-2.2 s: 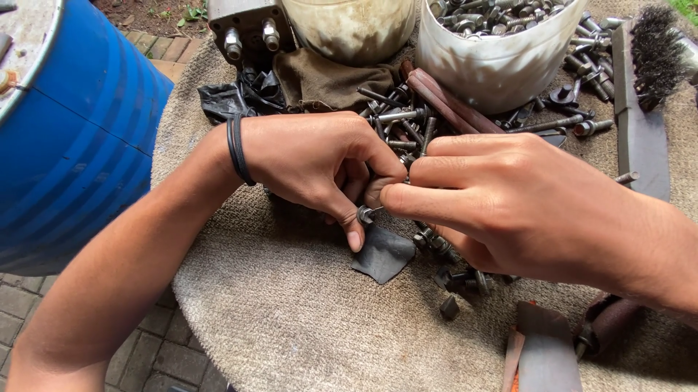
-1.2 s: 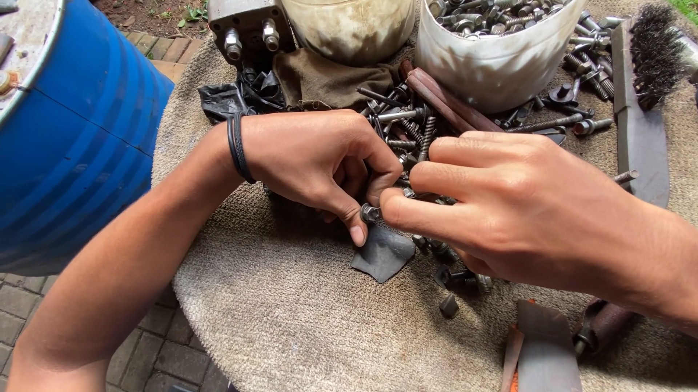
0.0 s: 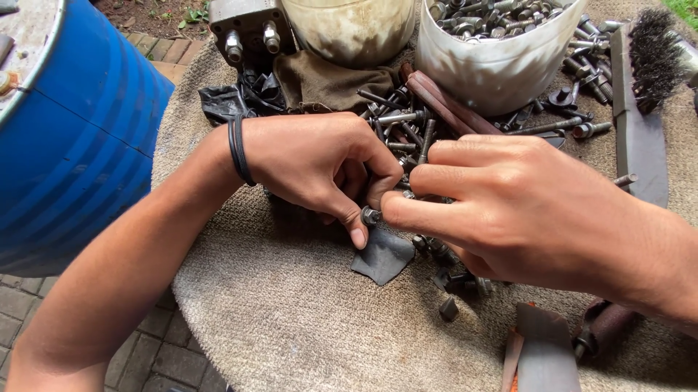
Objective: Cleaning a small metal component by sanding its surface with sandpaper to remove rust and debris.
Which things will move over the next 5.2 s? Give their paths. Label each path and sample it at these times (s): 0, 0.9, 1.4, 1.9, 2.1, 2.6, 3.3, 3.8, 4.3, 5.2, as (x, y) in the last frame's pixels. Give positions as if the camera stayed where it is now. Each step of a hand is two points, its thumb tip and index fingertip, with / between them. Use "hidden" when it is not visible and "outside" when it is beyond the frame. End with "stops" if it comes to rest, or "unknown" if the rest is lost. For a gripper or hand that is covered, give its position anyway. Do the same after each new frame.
small flanged hex bolt: (371, 216) (370, 217) (374, 215) (381, 202) (384, 210) (389, 228) (388, 235) stops
thick flanged hex bolt: hidden hidden (414, 212) (414, 212) (414, 212) (414, 212) (411, 208) (402, 206) (399, 208) (397, 208)
thin metal scraper blade: (382, 213) (382, 214) (396, 195) (399, 185) (400, 181) (404, 179) (420, 196) (417, 199) (413, 203) (412, 204)
left hand: (368, 255)/(355, 214) (365, 255)/(357, 219) (372, 249)/(366, 217) (375, 238)/(376, 198) (405, 229)/(415, 185) (401, 215)/(387, 191) (403, 220)/(418, 194) (391, 210)/(405, 184) (412, 226)/(386, 189) (416, 231)/(404, 199)
right hand: (468, 224)/(408, 215) (446, 215)/(401, 210) (421, 184)/(408, 185) (426, 180)/(411, 174) (428, 175)/(417, 170) (433, 171)/(415, 166) (440, 191)/(428, 187) (438, 192)/(452, 197) (441, 195)/(448, 202) (441, 203)/(427, 192)

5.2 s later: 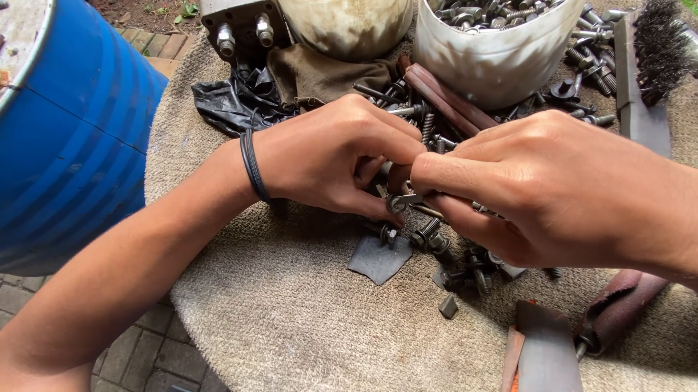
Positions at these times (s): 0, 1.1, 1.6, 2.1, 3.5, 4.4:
left hand: (416, 228)/(403, 194) (416, 226)/(406, 194) (417, 226)/(401, 194) (416, 226)/(408, 197) (413, 226)/(402, 197) (414, 228)/(388, 189)

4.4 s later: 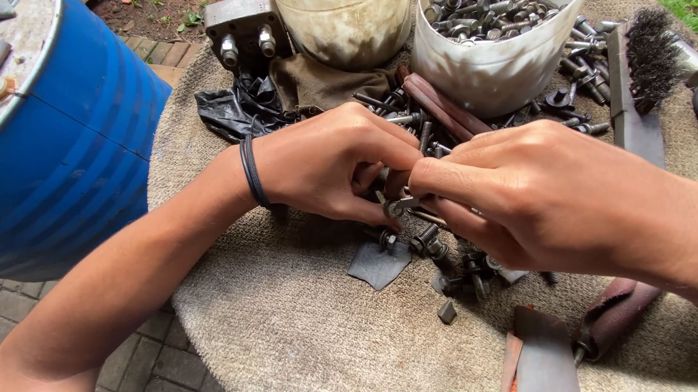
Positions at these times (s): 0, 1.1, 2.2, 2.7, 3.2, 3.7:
left hand: (412, 233)/(387, 195) (409, 232)/(416, 203) (411, 228)/(390, 196) (403, 232)/(397, 200) (407, 227)/(410, 202) (405, 234)/(420, 197)
right hand: (442, 201)/(429, 194) (440, 205)/(425, 194) (438, 203)/(420, 194) (436, 195)/(415, 182) (433, 206)/(429, 200) (429, 201)/(423, 191)

